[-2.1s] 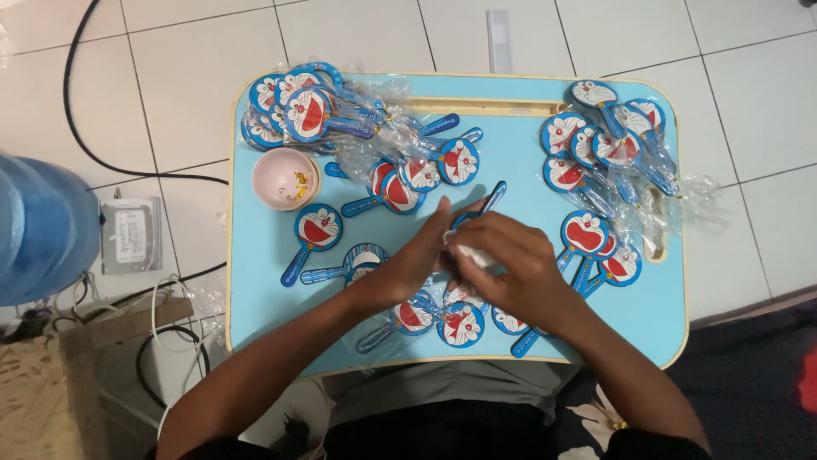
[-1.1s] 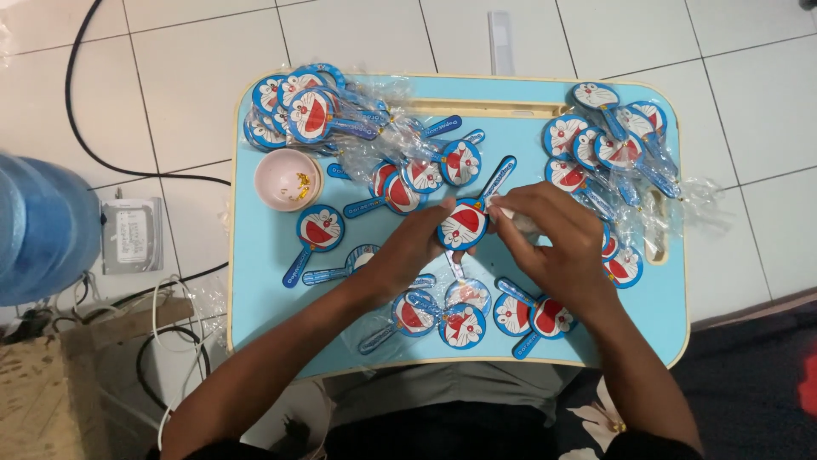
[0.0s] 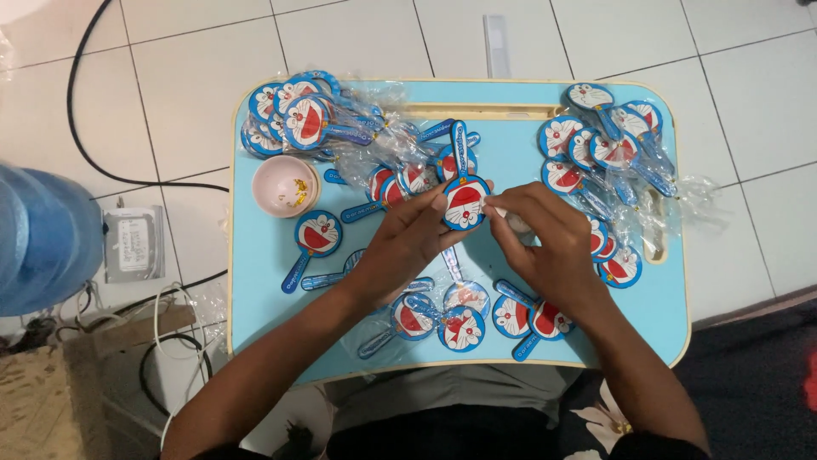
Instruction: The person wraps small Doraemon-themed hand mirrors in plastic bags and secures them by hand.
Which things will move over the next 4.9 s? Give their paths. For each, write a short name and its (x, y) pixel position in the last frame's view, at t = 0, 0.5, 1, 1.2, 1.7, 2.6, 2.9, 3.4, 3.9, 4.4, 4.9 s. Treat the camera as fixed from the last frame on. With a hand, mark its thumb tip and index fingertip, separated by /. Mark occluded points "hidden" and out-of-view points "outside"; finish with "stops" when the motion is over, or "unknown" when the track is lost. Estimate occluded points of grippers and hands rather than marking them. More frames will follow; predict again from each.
blue Doraemon hand mirror: (463, 190) (470, 189) (482, 195) (490, 208) (489, 220) (479, 218) (483, 216) (483, 225) (477, 248) (455, 244) (453, 243)
crumpled white tissue: (508, 217) (483, 233) (496, 238) (522, 234) (518, 237) (515, 247) (503, 268) (516, 255) (535, 225) (503, 251) (497, 248)
left hand: (439, 203)/(466, 185) (445, 207)/(468, 186) (456, 222)/(480, 191) (464, 234)/(489, 197) (471, 246)/(489, 204) (460, 216)/(483, 202) (458, 218)/(483, 202) (460, 224)/(493, 195) (452, 235)/(494, 206) (440, 217)/(498, 207) (439, 204)/(494, 229)
right hand: (492, 209)/(486, 199) (467, 221)/(462, 214) (472, 226)/(468, 219) (501, 221)/(495, 216) (494, 225)/(490, 217) (493, 242)/(483, 241) (477, 267)/(471, 266) (489, 251)/(485, 248) (510, 217)/(505, 208) (476, 241)/(470, 236) (477, 234)/(468, 228)

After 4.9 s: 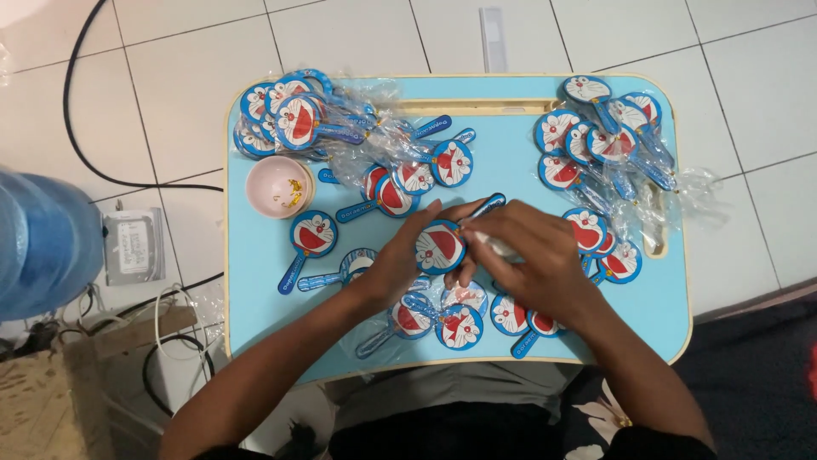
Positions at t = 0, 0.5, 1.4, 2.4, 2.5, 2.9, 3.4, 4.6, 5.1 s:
blue Doraemon hand mirror: (449, 239) (448, 234) (460, 219) (467, 219) (467, 219) (465, 219) (466, 208) (448, 235) (453, 237)
crumpled white tissue: (494, 243) (506, 226) (498, 224) (503, 217) (504, 217) (502, 223) (489, 239) hidden (480, 212)
left hand: (435, 199)/(491, 224) (433, 198)/(486, 190) (445, 207)/(485, 193) (454, 217)/(483, 184) (456, 219)/(485, 188) (455, 217)/(480, 185) (456, 208)/(472, 175) (427, 186)/(487, 221) (431, 194)/(482, 209)
right hand: (474, 230)/(465, 223) (485, 212)/(480, 205) (478, 215)/(474, 206) (483, 215)/(480, 200) (485, 212)/(480, 199) (484, 220)/(479, 212) (470, 234)/(463, 230) (439, 268)/(432, 269) (486, 228)/(477, 227)

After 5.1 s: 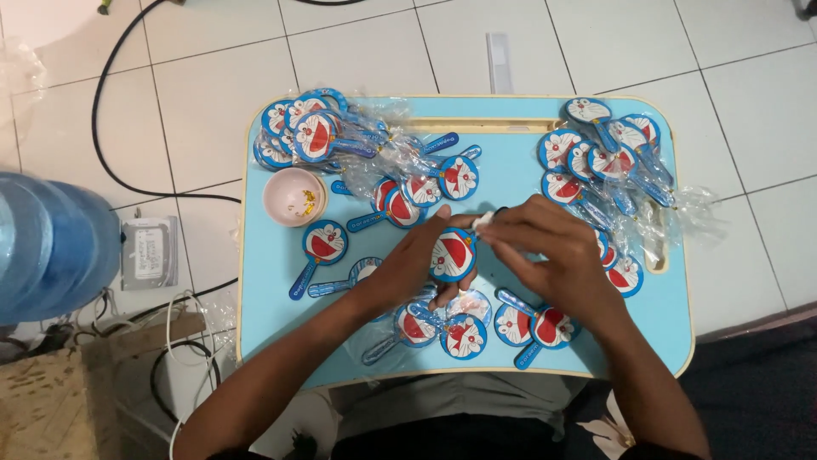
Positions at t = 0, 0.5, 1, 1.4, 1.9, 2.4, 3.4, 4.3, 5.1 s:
blue Doraemon hand mirror: (458, 248) (457, 247) (460, 234) (465, 229) (462, 227) (459, 223) (455, 216) stops
crumpled white tissue: (485, 224) (472, 229) (503, 220) (470, 222) (463, 221) (453, 236) (455, 216) (462, 222) (456, 209)
left hand: (438, 207)/(487, 222) (445, 209)/(488, 205) (478, 263)/(468, 217) (461, 233)/(478, 211) (448, 206)/(467, 261) (442, 206)/(483, 221) (441, 196)/(469, 233) (425, 194)/(450, 223) (423, 197)/(448, 226)
right hand: (491, 239)/(482, 238) (476, 244)/(467, 240) (497, 226)/(491, 216) (473, 232)/(464, 225) (464, 236)/(458, 231) (456, 250)/(451, 250) (459, 233)/(450, 228) (463, 227)/(446, 220) (461, 229)/(452, 222)

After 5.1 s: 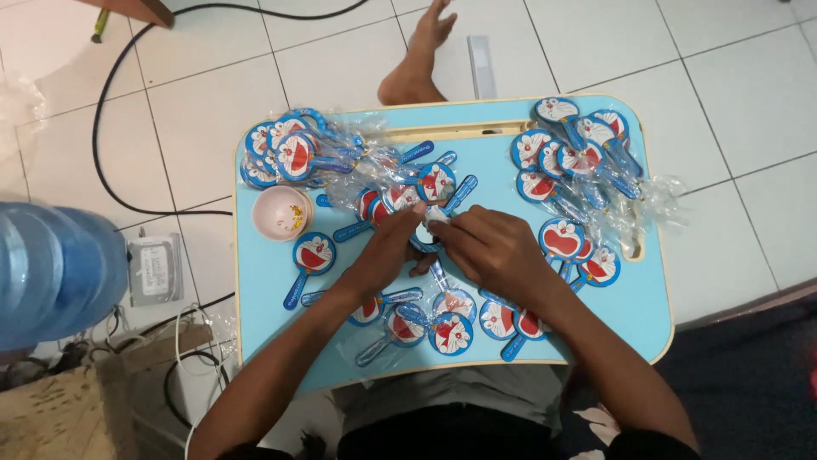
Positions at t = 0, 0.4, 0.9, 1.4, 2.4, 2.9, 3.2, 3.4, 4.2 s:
blue Doraemon hand mirror: (437, 221) (438, 223) (439, 221) (444, 223) (442, 223) (441, 222) (437, 226) (443, 226) (518, 200)
crumpled white tissue: (437, 216) (436, 215) (439, 217) (441, 219) (428, 235) (442, 225) (450, 227) (520, 215) (516, 187)
left hand: (408, 205)/(435, 230) (413, 203)/(443, 235) (414, 199)/(445, 234) (420, 204)/(447, 240) (417, 209)/(451, 236) (418, 204)/(447, 243) (424, 209)/(451, 235) (447, 237)/(454, 194) (449, 281)/(427, 253)
right hand: (442, 234)/(434, 228) (445, 233)/(437, 226) (433, 245)/(428, 244) (451, 235)/(443, 231) (436, 249)/(432, 249) (457, 233)/(446, 229) (463, 233)/(454, 229) (515, 202)/(510, 204) (540, 180)/(549, 189)

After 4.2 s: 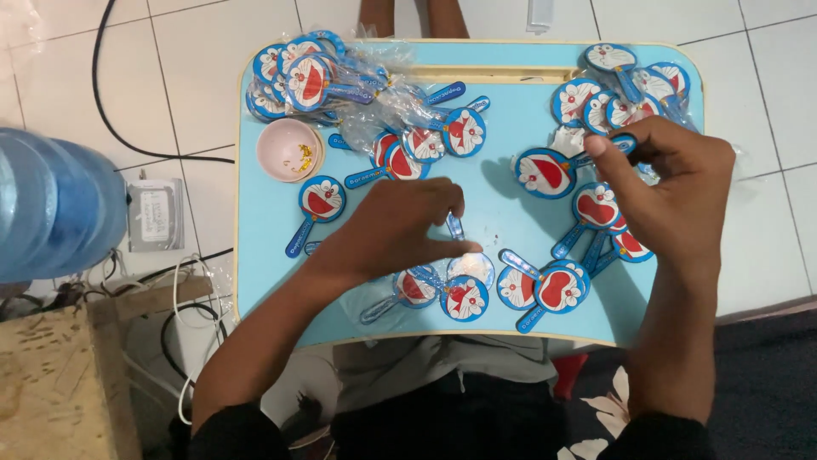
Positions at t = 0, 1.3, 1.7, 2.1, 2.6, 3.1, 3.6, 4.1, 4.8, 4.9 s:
blue Doraemon hand mirror: (562, 166) (549, 184) (548, 182) (521, 196) (474, 217) (451, 225) (485, 211) (473, 217) (454, 237) (453, 236)
clear plastic bag: hidden hidden hidden (473, 217) (469, 213) (461, 203) (499, 192) (494, 190) (491, 205) (491, 200)
left hand: (473, 250)/(451, 218) (480, 239)/(477, 232) (482, 236)/(486, 232) (483, 230)/(474, 232) (478, 222)/(478, 208) (474, 209)/(473, 199) (483, 222)/(477, 222) (480, 218)/(481, 215) stops
right hand: (592, 143)/(601, 155) (608, 151)/(596, 155) (612, 147)/(599, 159) (570, 163)/(564, 172) (520, 179)/(520, 175) (494, 199)/(490, 179) (535, 181)/(547, 168) (526, 198)/(531, 176) (500, 199)/(494, 196) (502, 200)/(498, 191)

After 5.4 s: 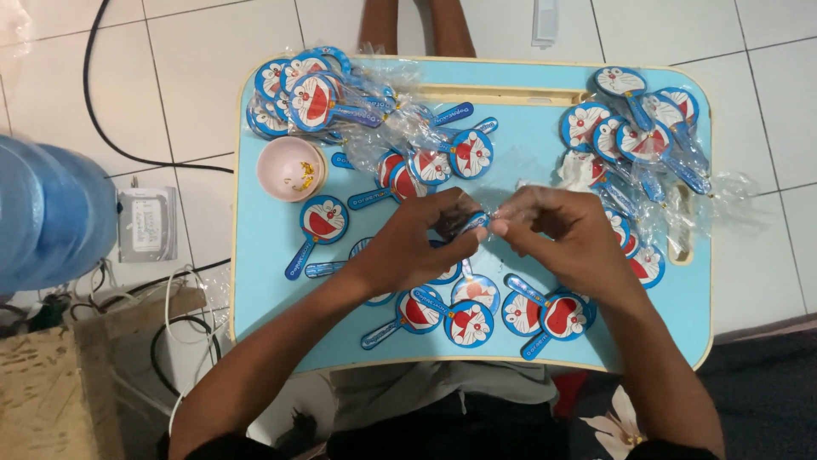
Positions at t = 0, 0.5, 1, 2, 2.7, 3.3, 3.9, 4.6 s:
clear plastic bag: (495, 217) (494, 216) (500, 229) (493, 240) (484, 232) (501, 232) (503, 236) (494, 217)
left hand: (479, 236)/(484, 214) (478, 222)/(490, 220) (486, 248)/(491, 227) (478, 247)/(481, 232) (480, 240)/(477, 219) (465, 235)/(478, 227) (481, 249)/(488, 237) (471, 223)/(472, 221)
right hand: (504, 229)/(497, 216) (503, 226)/(496, 224) (508, 226)/(492, 215) (503, 260)/(491, 244) (498, 244)/(484, 229) (495, 233)/(488, 232) (506, 236)/(498, 247) (520, 239)/(519, 189)

